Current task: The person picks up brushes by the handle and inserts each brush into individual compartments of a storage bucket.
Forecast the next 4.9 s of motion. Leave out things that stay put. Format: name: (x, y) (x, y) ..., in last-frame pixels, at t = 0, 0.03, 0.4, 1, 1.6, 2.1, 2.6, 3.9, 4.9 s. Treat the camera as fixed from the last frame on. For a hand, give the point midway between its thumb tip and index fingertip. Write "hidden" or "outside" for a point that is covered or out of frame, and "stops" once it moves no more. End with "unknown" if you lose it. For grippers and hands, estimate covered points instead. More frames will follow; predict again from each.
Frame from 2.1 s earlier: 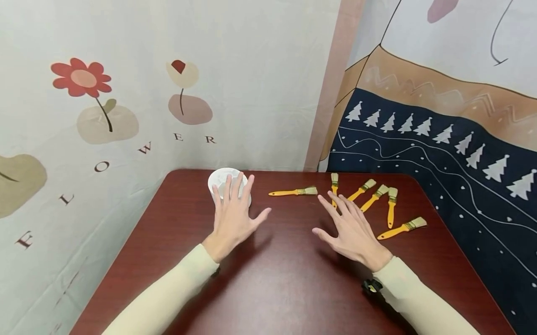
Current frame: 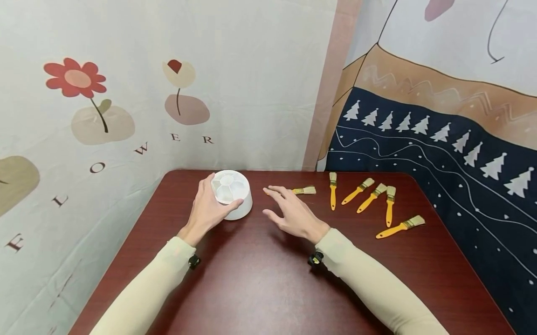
white round compartment bucket: (232, 194) (232, 194) (234, 195) (236, 197) (243, 202) (254, 209) (268, 215) (278, 222) (279, 223)
left hand: (219, 187) (219, 187) (221, 188) (223, 191) (231, 198) (243, 206) (257, 213) (268, 218) (269, 218)
right hand: (256, 201) (255, 201) (245, 203) (243, 207) (251, 212) (263, 220) (277, 228) (298, 196) (293, 192)

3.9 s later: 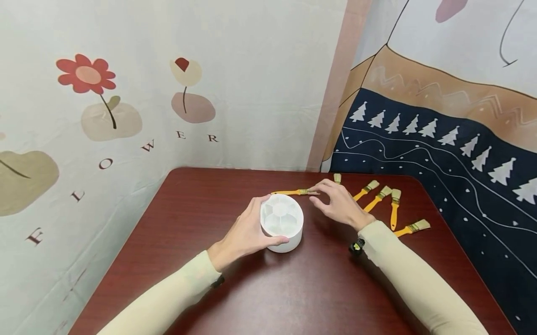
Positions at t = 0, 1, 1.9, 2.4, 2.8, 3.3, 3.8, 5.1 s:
yellow-handled paintbrush: (297, 192) (296, 192) (296, 192) (300, 188) (306, 187) (310, 186) (313, 186) (317, 192)
right hand: (303, 197) (297, 192) (299, 193) (301, 190) (305, 187) (307, 185) (309, 185) (313, 190)

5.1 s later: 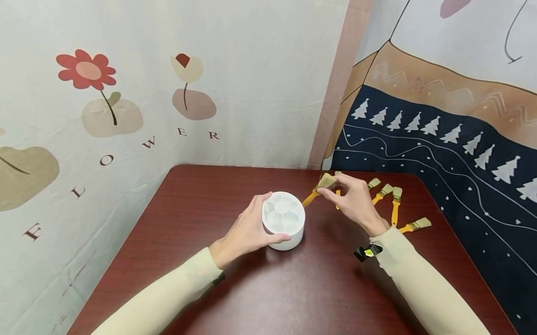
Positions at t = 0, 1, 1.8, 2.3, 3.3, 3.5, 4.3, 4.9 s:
yellow-handled paintbrush: (318, 190) (321, 192) (319, 199) (307, 203) (295, 212) (293, 212) (288, 222) (286, 225)
right hand: (314, 188) (319, 192) (315, 199) (305, 204) (293, 213) (291, 215) (285, 223) (282, 230)

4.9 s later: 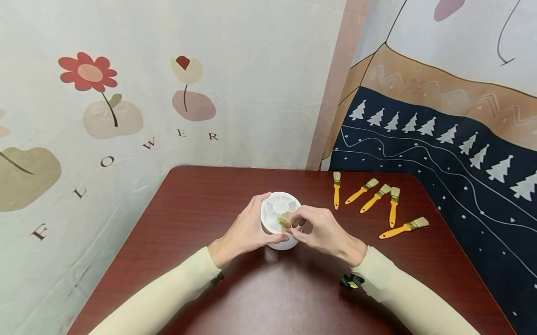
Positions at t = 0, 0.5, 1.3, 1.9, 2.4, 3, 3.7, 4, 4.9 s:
yellow-handled paintbrush: (285, 224) (282, 228) (271, 226) stops
right hand: (282, 229) (280, 234) (295, 218) (311, 198) (321, 190) (327, 186) stops

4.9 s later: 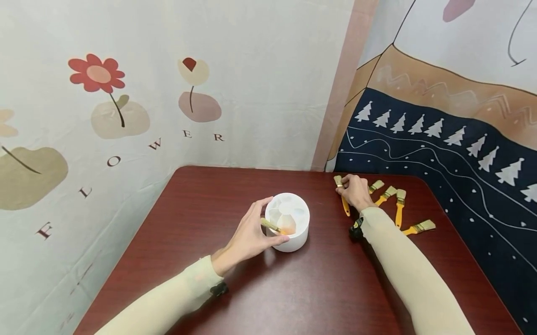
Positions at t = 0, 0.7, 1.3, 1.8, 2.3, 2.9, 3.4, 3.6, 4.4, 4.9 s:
yellow-handled paintbrush: (342, 195) (343, 195) (342, 194) (341, 194) (340, 194) (334, 192) (331, 193) (330, 194) (321, 198) (315, 198)
right hand: (333, 185) (331, 188) (331, 187) (330, 186) (329, 185) (326, 184) (323, 186) (321, 187) (313, 192) (307, 195)

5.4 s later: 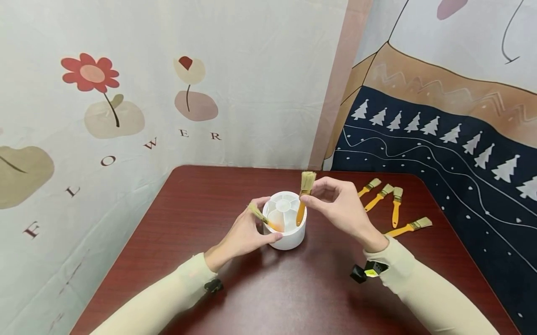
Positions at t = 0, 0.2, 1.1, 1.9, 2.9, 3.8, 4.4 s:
yellow-handled paintbrush: (304, 198) (301, 199) (294, 209) (290, 216) (287, 223) (284, 228) (283, 227)
right hand: (298, 197) (295, 199) (286, 210) (284, 220) (281, 228) (280, 233) (286, 226)

